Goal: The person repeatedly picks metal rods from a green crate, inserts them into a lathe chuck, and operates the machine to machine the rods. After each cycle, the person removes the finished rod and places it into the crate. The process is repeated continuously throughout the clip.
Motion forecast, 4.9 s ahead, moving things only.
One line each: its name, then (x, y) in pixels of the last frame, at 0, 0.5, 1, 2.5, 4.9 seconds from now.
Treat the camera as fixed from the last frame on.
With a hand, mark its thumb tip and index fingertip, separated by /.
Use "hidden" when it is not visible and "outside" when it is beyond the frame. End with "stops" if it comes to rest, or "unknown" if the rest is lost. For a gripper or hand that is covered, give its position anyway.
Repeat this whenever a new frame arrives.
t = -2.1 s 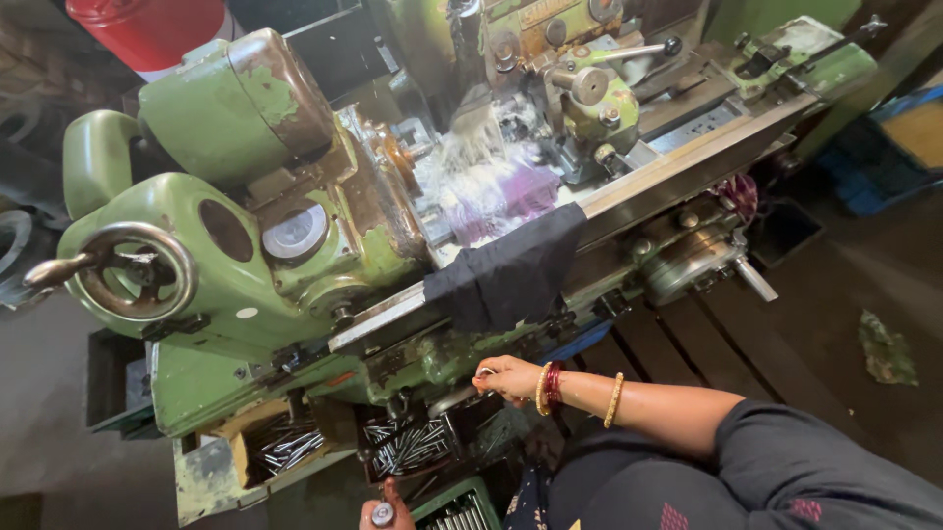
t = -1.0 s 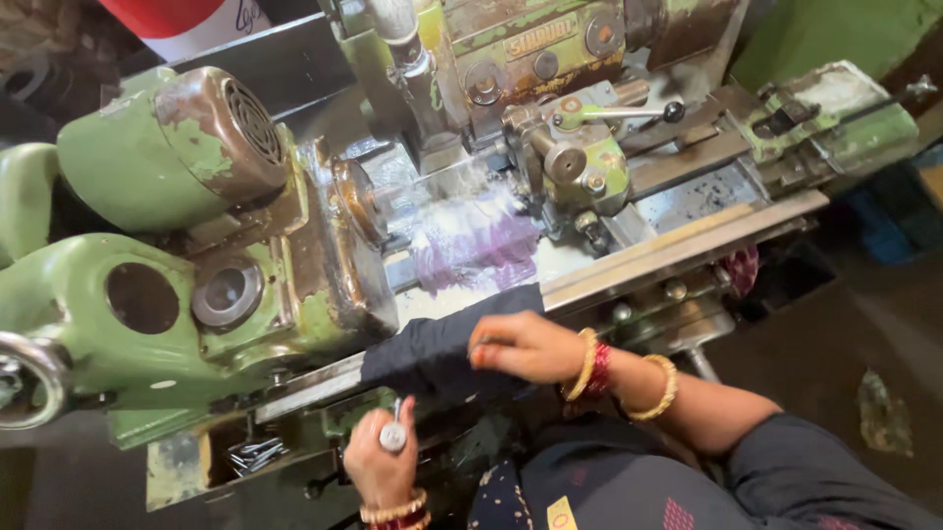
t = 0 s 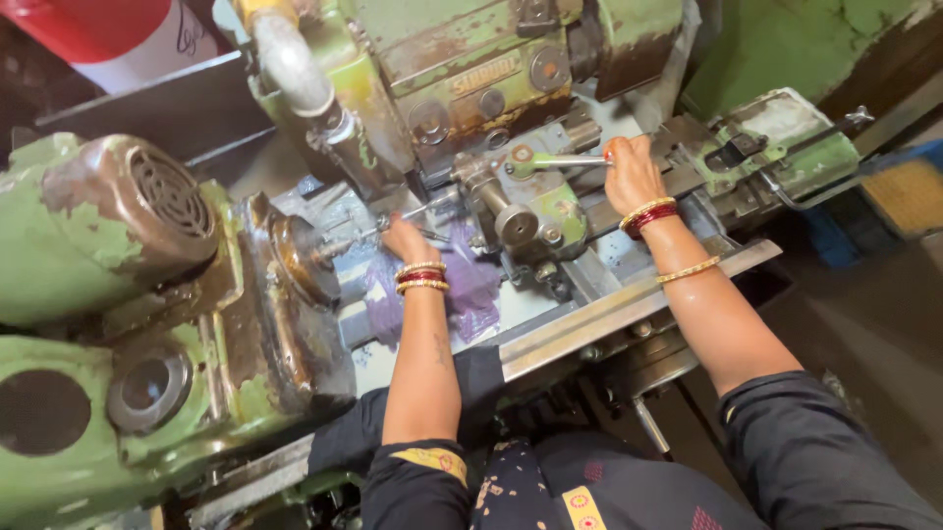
tailstock lever with black knob: (572, 160) (570, 170) (571, 174) (570, 182) (562, 205)
steel rod 1: (386, 224) (387, 242) (360, 258) (361, 297) hidden
steel rod 2: (427, 233) (426, 242) (423, 245) (399, 253) (376, 258)
round metal drive clamp with pin 1: (383, 222) (383, 232) (377, 237) (357, 261) (330, 282)
left hand: (394, 209)/(400, 212) (394, 223)/(398, 226) (383, 228)/(391, 231) (354, 249)/(366, 247) unknown
right hand: (616, 164)/(608, 152) (614, 180)/(608, 168) (603, 191)/(595, 179) (601, 190)/(597, 185) (874, 308)/(895, 295)

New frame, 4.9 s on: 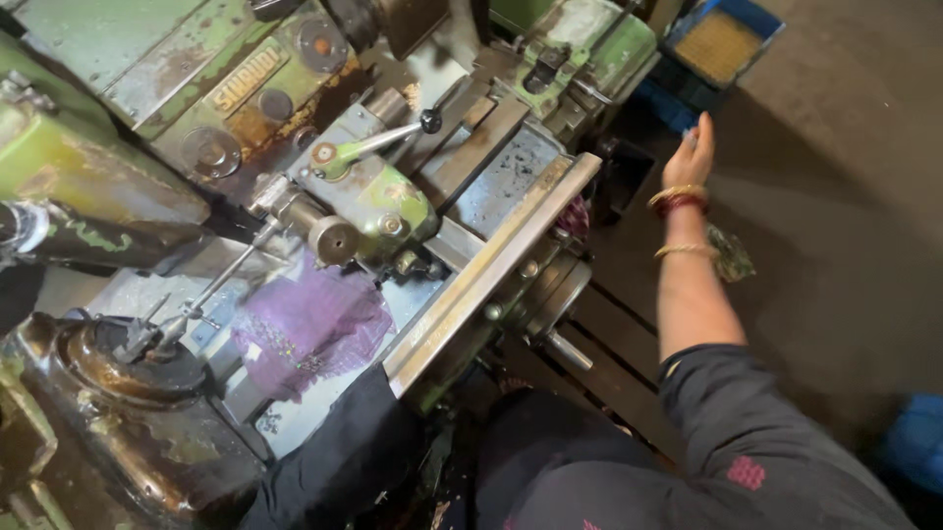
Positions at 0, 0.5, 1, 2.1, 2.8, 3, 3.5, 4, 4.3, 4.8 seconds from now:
small metal hex key: hidden (366, 458) hidden hidden outside outside outside outside outside outside
right hand: (691, 128)/(704, 110) (594, 229)/(595, 211) outside outside outside outside outside outside outside outside

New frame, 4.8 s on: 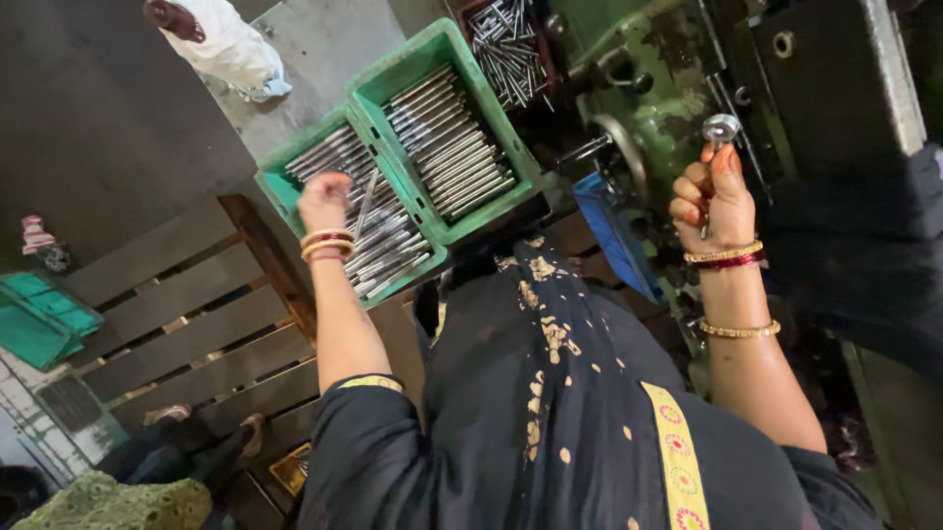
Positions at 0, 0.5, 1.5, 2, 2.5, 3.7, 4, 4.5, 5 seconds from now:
steel rod 3: (362, 203) (351, 177) (622, 171) (613, 170) (628, 128) (628, 159) (697, 191) outside outside
round metal drive clamp with pin 2: (721, 128) (713, 135) (666, 114) (662, 115) (675, 127) (630, 158) (699, 190) outside outside
small metal hex key: (710, 194) (706, 199) (673, 135) (675, 127) hidden (798, 262) (865, 304) outside hidden
left hand: (349, 182)/(354, 175) (348, 183)/(341, 174) (668, 132)/(680, 96) (675, 127)/(686, 105) (705, 134)/(673, 127) (672, 158)/(626, 163) (742, 191)/(697, 193) outside outside
right hand: (729, 147)/(712, 161) (726, 152)/(709, 166) (689, 136)/(680, 142) (686, 140)/(681, 137) (678, 135)/(644, 149) (790, 256)/(768, 255) (857, 298)/(834, 293) outside outside

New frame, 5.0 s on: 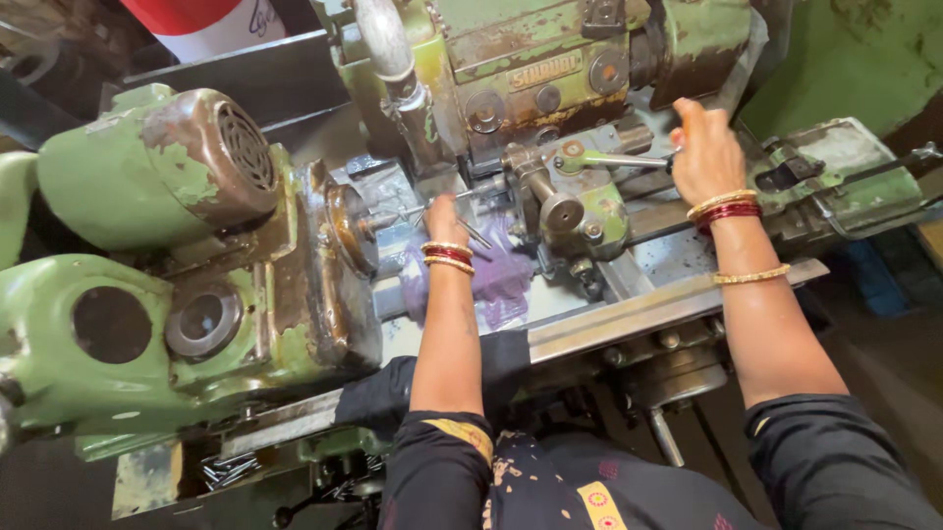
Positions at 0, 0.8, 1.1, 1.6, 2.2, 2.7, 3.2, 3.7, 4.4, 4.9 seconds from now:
steel rod 2: (439, 202) (448, 199) (439, 203) (441, 201) (454, 224) (445, 229) (444, 224) (444, 223) (441, 222) (439, 233)
steel rod 3: (470, 233) (465, 215) (465, 214) (465, 215) (447, 209) (441, 213) (439, 205) stops
round metal drive clamp with pin 2: (429, 208) (425, 201) (425, 203) (424, 202) (409, 203) (404, 216) stops
left hand: (448, 186)/(446, 191) (435, 190)/(437, 191) (437, 191)/(437, 191) (433, 191)/(437, 191) (417, 187)/(422, 196) (408, 201)/(418, 205) (401, 199)/(410, 196) (401, 198)/(409, 196) (407, 201)/(408, 196) (429, 196)/(431, 203)
right hand: (679, 139)/(678, 111) (666, 172)/(658, 159) (666, 173)/(656, 161) (665, 170)/(655, 160) (655, 182)/(660, 180) (667, 161)/(667, 158) (652, 181)/(659, 182) (657, 186)/(657, 179) (664, 185)/(656, 176) (736, 173)/(722, 140)

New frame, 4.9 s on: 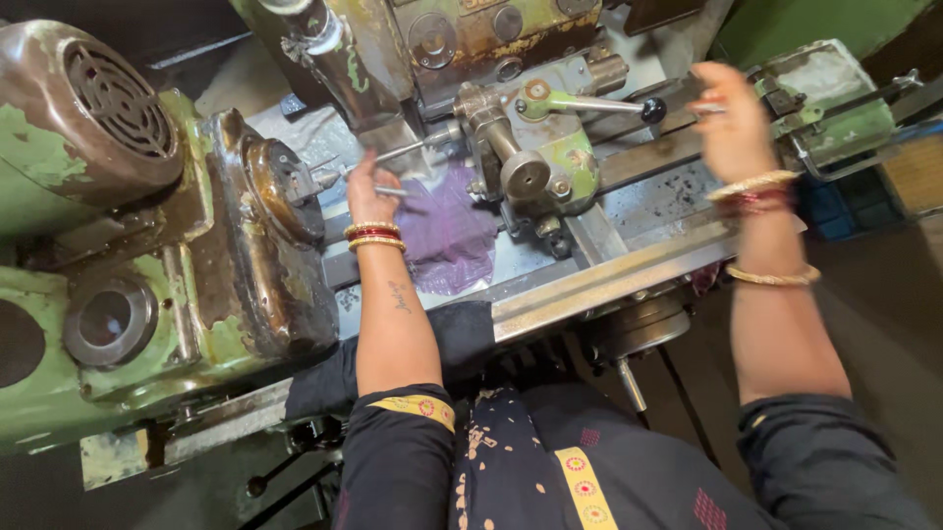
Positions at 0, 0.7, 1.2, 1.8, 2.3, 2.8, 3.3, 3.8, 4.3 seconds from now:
steel rod 2: (389, 191) (392, 210) outside outside outside outside hidden hidden hidden
round metal drive clamp with pin 1: hidden hidden outside outside outside (264, 446) (298, 420) (306, 433) outside
round metal drive clamp with pin 2: (351, 169) (336, 192) hidden hidden hidden hidden hidden hidden hidden
small metal hex key: (707, 109) (594, 250) (496, 373) outside outside (285, 441) (316, 418) (336, 436) outside
left hand: (374, 147)/(378, 156) (408, 219)/(379, 206) outside outside outside outside outside outside outside
right hand: (719, 118)/(707, 78) (736, 242)/(726, 251) (499, 390)/(492, 377) outside outside (280, 442)/(286, 439) (312, 417)/(321, 417) (320, 429)/(330, 431) (304, 523)/outside

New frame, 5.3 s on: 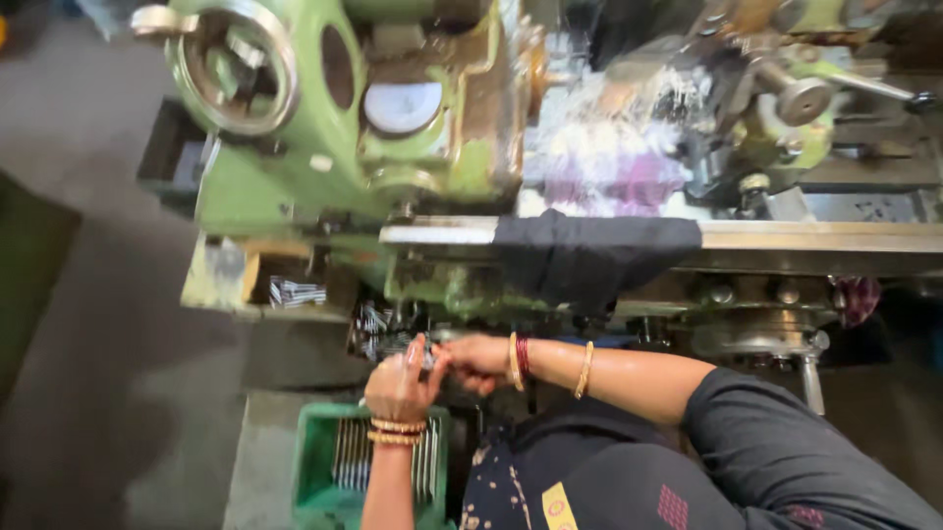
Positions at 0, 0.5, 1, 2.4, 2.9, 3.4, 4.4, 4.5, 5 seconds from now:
steel rod 4: (417, 361) (394, 354) hidden hidden hidden hidden (598, 267) (628, 208) (628, 84)
round metal drive clamp with pin 1: (427, 358) (441, 364) hidden hidden hidden hidden (598, 267) (628, 208) (627, 74)
small metal hex key: hidden hidden (510, 291) hidden hidden hidden (701, 229) (793, 148) hidden
left hand: (440, 352)/(419, 340) (452, 339)/(434, 354) (381, 334)/(379, 350) (422, 316)/(422, 326) unknown
right hand: (439, 347)/(453, 364) (443, 338)/(462, 363) (501, 301)/(499, 303) (530, 304)/(524, 305) (549, 303)/(542, 305) (567, 306)/(560, 306) (703, 235)/(694, 236) (784, 156)/(779, 156) (937, 62)/(932, 54)

